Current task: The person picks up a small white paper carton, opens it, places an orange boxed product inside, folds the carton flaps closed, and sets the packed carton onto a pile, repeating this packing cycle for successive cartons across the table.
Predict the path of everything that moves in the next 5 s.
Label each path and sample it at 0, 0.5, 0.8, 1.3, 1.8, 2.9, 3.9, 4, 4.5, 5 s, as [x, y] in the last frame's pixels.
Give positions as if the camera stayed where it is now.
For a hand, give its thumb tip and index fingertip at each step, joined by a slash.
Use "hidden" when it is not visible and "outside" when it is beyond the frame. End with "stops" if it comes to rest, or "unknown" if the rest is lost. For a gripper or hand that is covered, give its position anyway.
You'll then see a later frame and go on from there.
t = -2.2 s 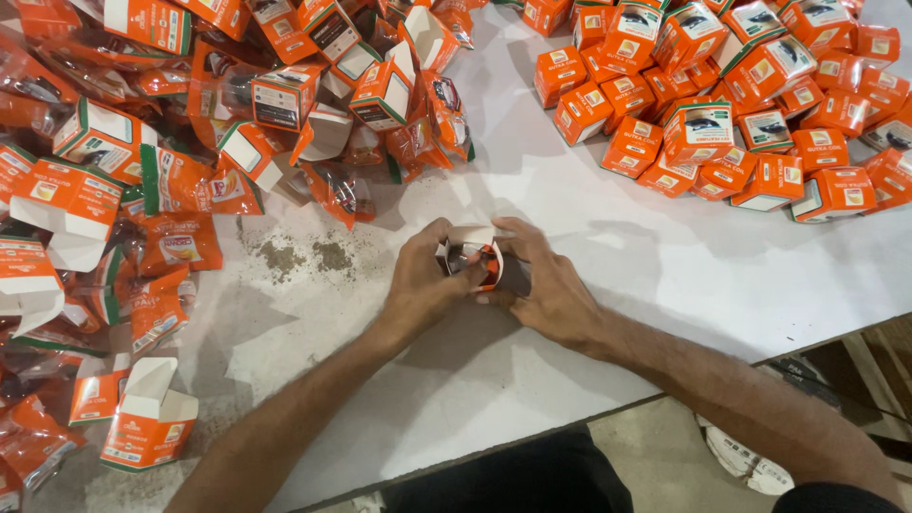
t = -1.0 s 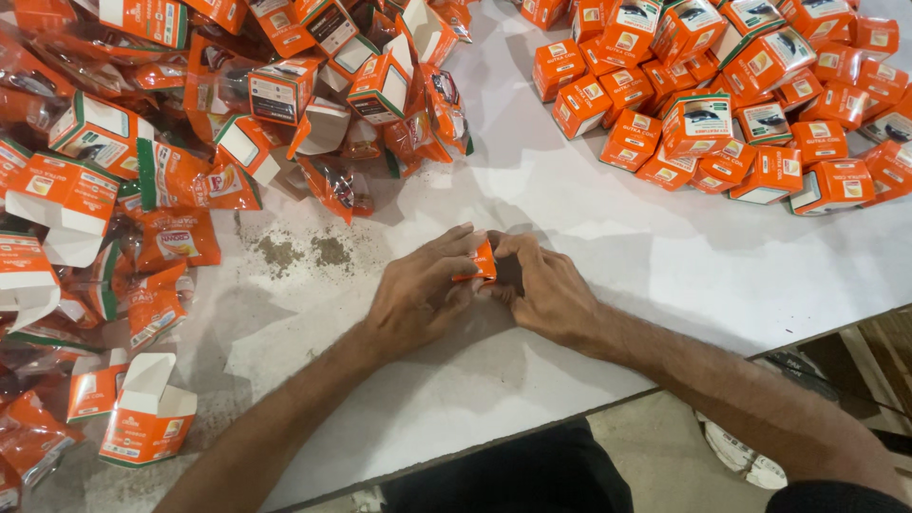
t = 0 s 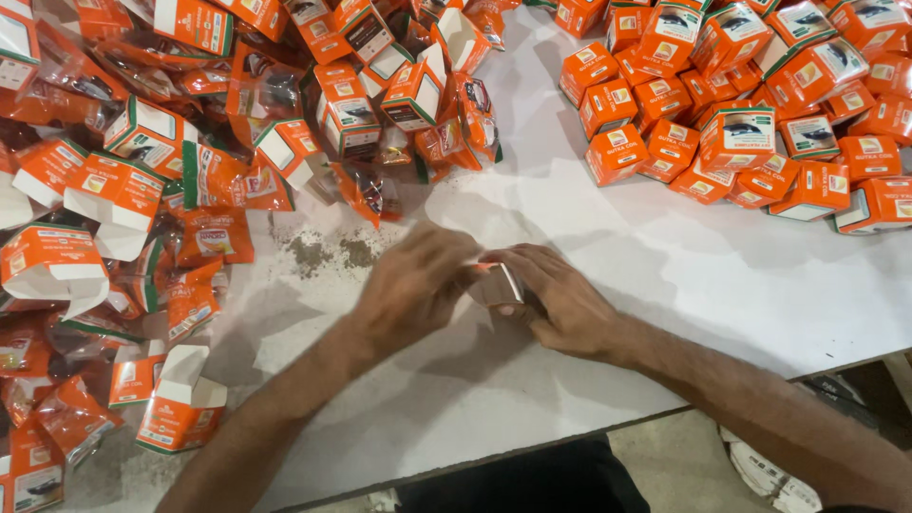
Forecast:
small orange carton: [496, 282] [500, 280] [510, 281] [505, 278] [494, 276] [501, 281] [565, 121] stops
small orange carton: [413, 94] [413, 94] [413, 94] [413, 94] [413, 94] [413, 94] [524, 223] [537, 228] [516, 266] [517, 267]
orange plastic product pouch: [368, 191] [405, 251] [472, 313] [492, 273] [489, 274] hidden hidden hidden hidden hidden
orange plastic product pouch: [445, 143] [445, 143] [445, 143] [445, 143] [445, 143] [445, 143] [445, 143] [445, 143] [427, 210] [500, 273]
left hand: [464, 262]/[464, 236] [395, 261]/[401, 227] [463, 309]/[441, 324] [497, 303]/[498, 273] [492, 272]/[482, 265] [484, 308]/[486, 283] [491, 241]/[510, 208] [490, 252]/[505, 201] [435, 229]/[421, 193] [493, 290]/[495, 261]
right hand: [501, 309]/[499, 242] [498, 315]/[500, 253] [505, 319]/[500, 261] [501, 314]/[505, 265] [499, 319]/[510, 250] [508, 310]/[523, 271] [518, 267]/[531, 208] [522, 260]/[538, 217] [505, 295]/[511, 247] [513, 302]/[511, 252]

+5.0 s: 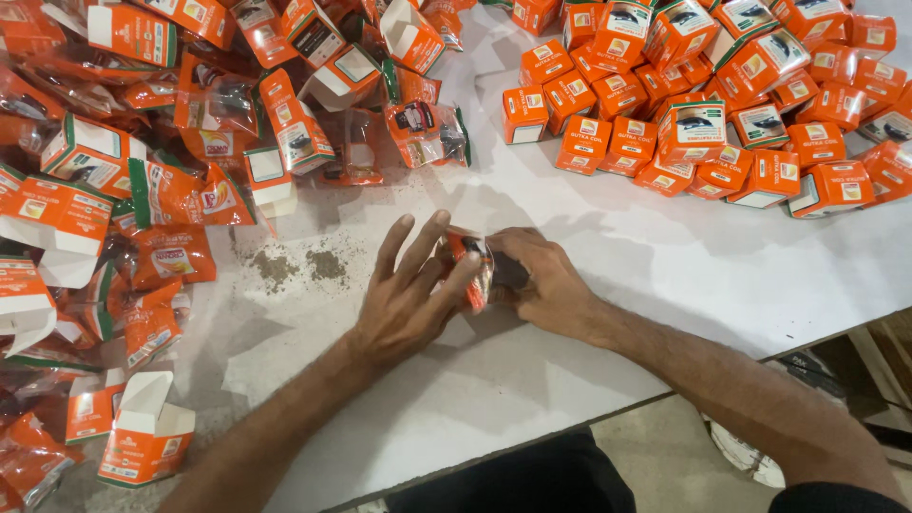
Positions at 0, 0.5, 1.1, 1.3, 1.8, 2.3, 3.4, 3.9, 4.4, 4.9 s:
small orange carton: [487, 262] [475, 265] [464, 268] [463, 270] [481, 270] [508, 226] [565, 168] stops
small orange carton: [295, 121] [295, 121] [295, 121] [295, 121] [295, 121] [295, 121] [482, 269] [494, 266] [472, 264] [458, 265]
small orange carton: [343, 77] [343, 77] [343, 77] [343, 77] [343, 77] [343, 77] [364, 120] [301, 159] stops
orange plastic product pouch: [353, 148] [353, 148] [353, 148] [353, 148] [353, 148] [353, 148] [367, 184] [474, 272] [469, 267] [451, 264]
left hand: [467, 286]/[467, 257] [462, 258]/[443, 233] [451, 255]/[451, 252] [463, 259]/[464, 248] [460, 295]/[464, 275] [434, 258]/[420, 233] [373, 173]/[356, 135] [468, 303]/[469, 299] [466, 259]/[452, 228] [460, 265]/[455, 255]
right hand: [488, 297]/[483, 247] [480, 300]/[484, 236] [482, 297]/[475, 253] [481, 299]/[474, 255] [479, 295]/[502, 257] [506, 253]/[509, 196] [478, 299]/[473, 240] [491, 300]/[479, 250] [478, 305]/[475, 252] [484, 295]/[471, 255]

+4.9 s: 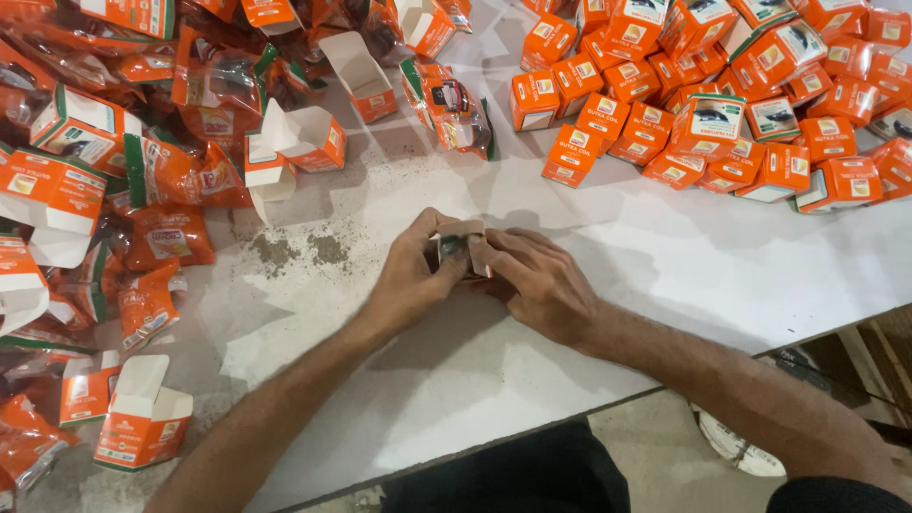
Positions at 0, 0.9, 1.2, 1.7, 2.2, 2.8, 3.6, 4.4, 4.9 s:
small orange carton: [465, 254] [480, 272] [481, 260] [492, 234] [538, 165] stops
small orange carton: [311, 138] [311, 138] [311, 138] [311, 138] [480, 251] [491, 255] [490, 259] [471, 256] [479, 256]
orange plastic product pouch: [450, 107] [450, 107] [450, 107] [450, 107] [450, 107] [423, 164] [490, 269] hidden hidden
left hand: [465, 253]/[459, 243] [468, 301]/[473, 266] [471, 290]/[468, 274] [434, 260]/[428, 246] [464, 201]/[461, 190] [434, 173]/[423, 147] [475, 252]/[466, 221] [464, 246]/[460, 239] [463, 284]/[467, 258]
right hand: [488, 284]/[477, 244] [495, 289]/[505, 251] [484, 288]/[509, 252] [507, 252]/[505, 196] [483, 275]/[485, 202] [481, 291]/[481, 233] [485, 287]/[483, 229] [491, 283]/[476, 240] [485, 281]/[501, 244]

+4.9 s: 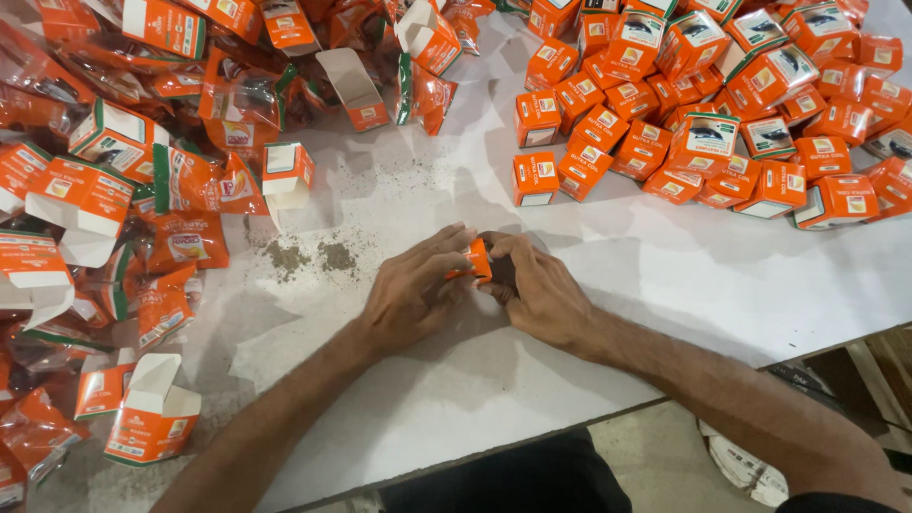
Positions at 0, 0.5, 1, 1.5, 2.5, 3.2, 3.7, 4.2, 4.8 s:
small orange carton: [477, 259] [481, 243] [557, 170] stops
small orange carton: [288, 171] [288, 171] [472, 246] [487, 245] [485, 253] [472, 259] [462, 258] [473, 267] [472, 263]
orange plastic product pouch: [425, 97] [425, 97] [425, 97] [430, 131] [466, 251] [464, 256] [457, 261] hidden hidden
left hand: [462, 287]/[466, 261] [426, 269]/[423, 241] [436, 233]/[456, 201] [434, 166]/[435, 117] [476, 278]/[476, 248] [473, 251]/[463, 247] [440, 256]/[459, 249] [460, 279]/[472, 247] [466, 299]/[468, 280]
right hand: [484, 286]/[500, 250] [497, 263]/[480, 210] [473, 278]/[476, 206] [477, 287]/[483, 230] [476, 297]/[483, 245] [482, 287]/[496, 231] [498, 288]/[474, 239] [493, 286]/[491, 259] [476, 293]/[478, 231]

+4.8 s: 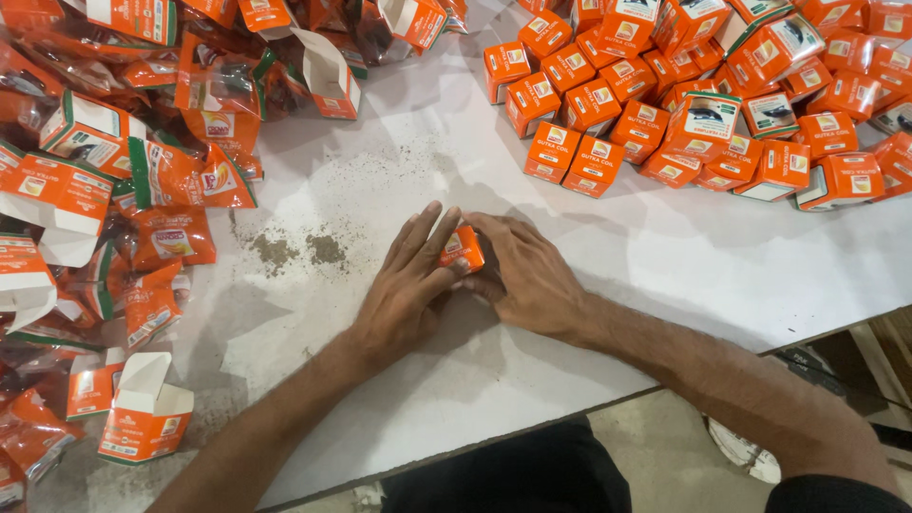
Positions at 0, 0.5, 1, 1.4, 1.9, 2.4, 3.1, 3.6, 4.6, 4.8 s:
small orange carton: [463, 249] [513, 140] stops
small orange carton: [331, 78] [336, 74] [448, 212] [463, 230] [462, 230] [473, 232] [451, 230] [461, 239] [605, 46] [633, 68]
small orange carton: [93, 134] [93, 134] [93, 134] [93, 134] [93, 134] [93, 134] [93, 134] [93, 134] [93, 134] [105, 105]
orange plastic product pouch: [225, 180] [225, 180] [284, 184] [329, 188] [451, 247] [457, 232] [448, 233] hidden hidden hidden
orange plastic product pouch: [224, 128] [224, 128] [224, 128] [265, 155] [279, 167] stops
left hand: [460, 286]/[462, 266] [366, 107]/[366, 90] [234, 200]/[234, 127] [336, 220]/[299, 156] [448, 262]/[447, 222] [449, 231]/[440, 191] [432, 215]/[450, 227] [462, 259]/[461, 224] [166, 147]/[71, 102] [184, 130]/[115, 84]
right hand: [471, 280]/[471, 215] [534, 169]/[552, 104] [473, 252]/[471, 200] [475, 259]/[471, 212] [476, 272]/[463, 212] [466, 271]/[455, 207] [476, 264]/[457, 213] [470, 263]/[479, 228] [512, 163]/[554, 97] [479, 219]/[498, 155]

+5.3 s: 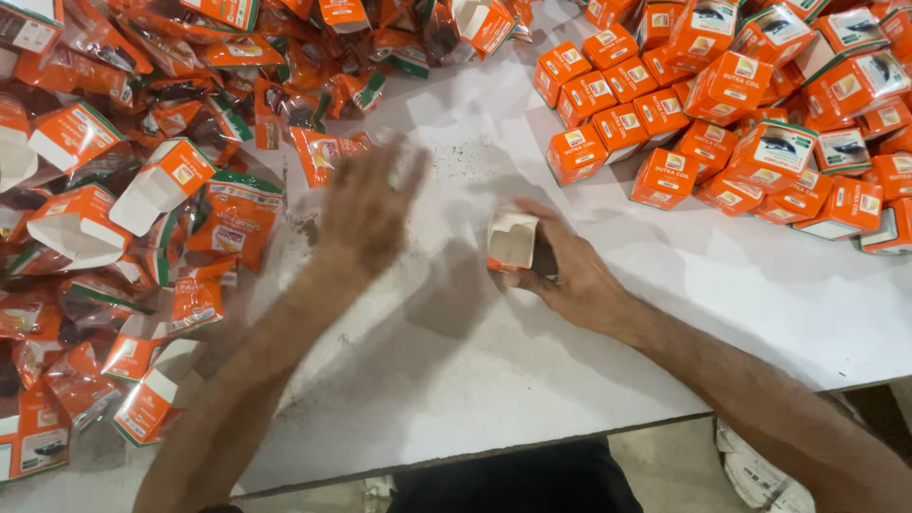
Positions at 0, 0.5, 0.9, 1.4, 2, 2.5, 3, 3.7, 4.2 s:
small orange carton: [514, 242] [510, 258] [519, 253] [508, 257] [495, 253] [505, 262] [513, 250] [736, 93] [736, 93]
small orange carton: [165, 184] [165, 184] [165, 184] [165, 184] [165, 184] [165, 184] [165, 184] [460, 280] [495, 277]
orange plastic product pouch: [328, 154] [436, 263] [498, 261] [495, 255] [491, 257] hidden hidden hidden hidden
orange pouch with green edge: [235, 221] [235, 221] [235, 221] [235, 221] [235, 221] [235, 221] [235, 221] [235, 221] [292, 205]
left hand: [405, 212]/[424, 161] [443, 270]/[431, 262] [492, 286]/[505, 249] [494, 254]/[477, 215] [466, 245]/[488, 234] [492, 283]/[502, 251] [499, 286]/[500, 267] [461, 281]/[458, 256] [307, 213]/[287, 181]
right hand: [509, 276]/[524, 199] [502, 299]/[501, 236] [513, 290]/[513, 246] [499, 292]/[510, 228] [509, 288]/[505, 241] [509, 287]/[521, 248] [512, 277]/[522, 222] [504, 317]/[493, 230] [491, 306]/[498, 246]

